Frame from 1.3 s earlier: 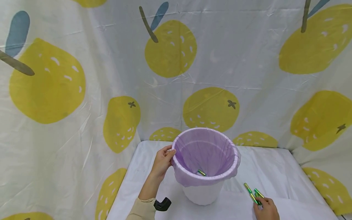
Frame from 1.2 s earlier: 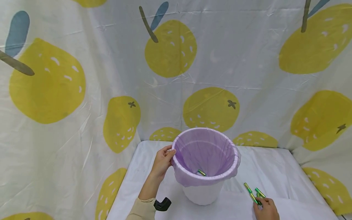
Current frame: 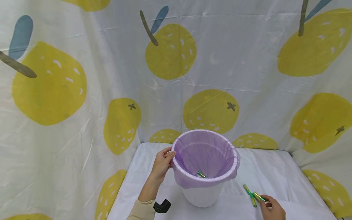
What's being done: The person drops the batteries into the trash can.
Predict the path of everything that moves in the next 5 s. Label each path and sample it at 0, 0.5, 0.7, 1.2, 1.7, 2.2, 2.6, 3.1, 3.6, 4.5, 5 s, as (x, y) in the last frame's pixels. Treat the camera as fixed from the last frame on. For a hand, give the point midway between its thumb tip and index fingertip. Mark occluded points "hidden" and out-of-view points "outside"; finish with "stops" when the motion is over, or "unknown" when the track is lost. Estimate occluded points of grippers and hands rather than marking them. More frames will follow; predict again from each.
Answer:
green and gold battery: (259, 196) (261, 190) (260, 187) (259, 178) (258, 162) (254, 155) (250, 149) (237, 144) (222, 141) hidden hidden
right hand: (266, 200) (268, 192) (266, 189) (265, 179) (265, 163) (261, 157) (257, 152) (243, 146) (227, 143) (221, 142) (223, 142)

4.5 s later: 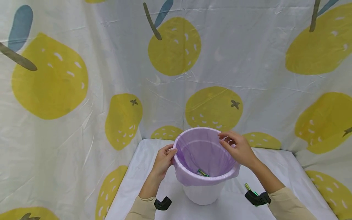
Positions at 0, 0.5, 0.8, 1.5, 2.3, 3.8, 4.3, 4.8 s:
right hand: (224, 140) (226, 141) (230, 142) (239, 144) (247, 148) (253, 165) (258, 177) (262, 188)

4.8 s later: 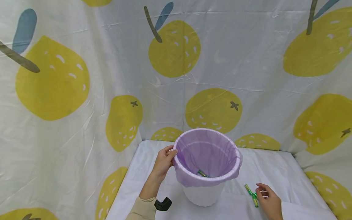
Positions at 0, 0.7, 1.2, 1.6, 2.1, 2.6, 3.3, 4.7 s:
green and gold battery: (255, 201) (256, 201) (256, 201) (257, 200) (261, 198) (261, 192) (261, 184) (259, 160)
right hand: (262, 188) (259, 199) (258, 201) (260, 199) (264, 197) (263, 191) (262, 183) (261, 161)

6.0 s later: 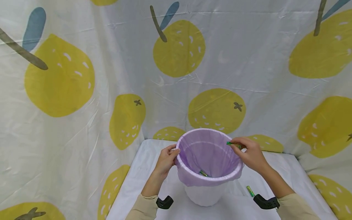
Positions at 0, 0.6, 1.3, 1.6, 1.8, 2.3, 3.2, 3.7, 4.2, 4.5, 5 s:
green and gold battery: (234, 144) (216, 162) hidden hidden hidden hidden hidden hidden hidden hidden hidden
right hand: (235, 146) (224, 141) (227, 145) (233, 146) (236, 146) (244, 148) (259, 160) (263, 171) (268, 181) (270, 188) (271, 199)

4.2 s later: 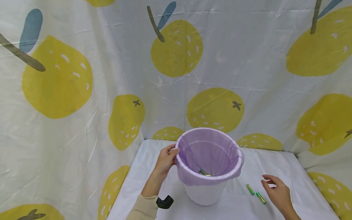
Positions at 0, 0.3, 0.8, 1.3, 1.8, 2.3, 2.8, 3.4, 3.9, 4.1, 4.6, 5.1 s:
green and gold battery: (261, 198) (261, 198) (261, 198) (262, 196) (271, 193) (269, 181) (270, 169) (265, 156) (258, 151) (252, 150) (239, 146) (229, 143)
right hand: (267, 180) (269, 186) (271, 198) (268, 199) (277, 193) (275, 181) (273, 170) (269, 158) (263, 153) (257, 152) (243, 148) (233, 145)

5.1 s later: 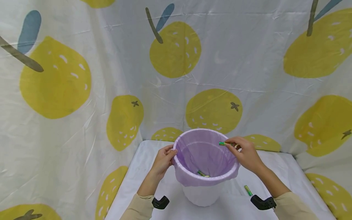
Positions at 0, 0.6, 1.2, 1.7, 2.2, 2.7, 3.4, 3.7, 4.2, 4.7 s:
green and gold battery: (226, 144) (216, 171) hidden hidden hidden hidden hidden hidden hidden hidden
right hand: (230, 146) (222, 144) (229, 146) (241, 147) (248, 151) (253, 156) (256, 169) (256, 175) (255, 186) (254, 192)

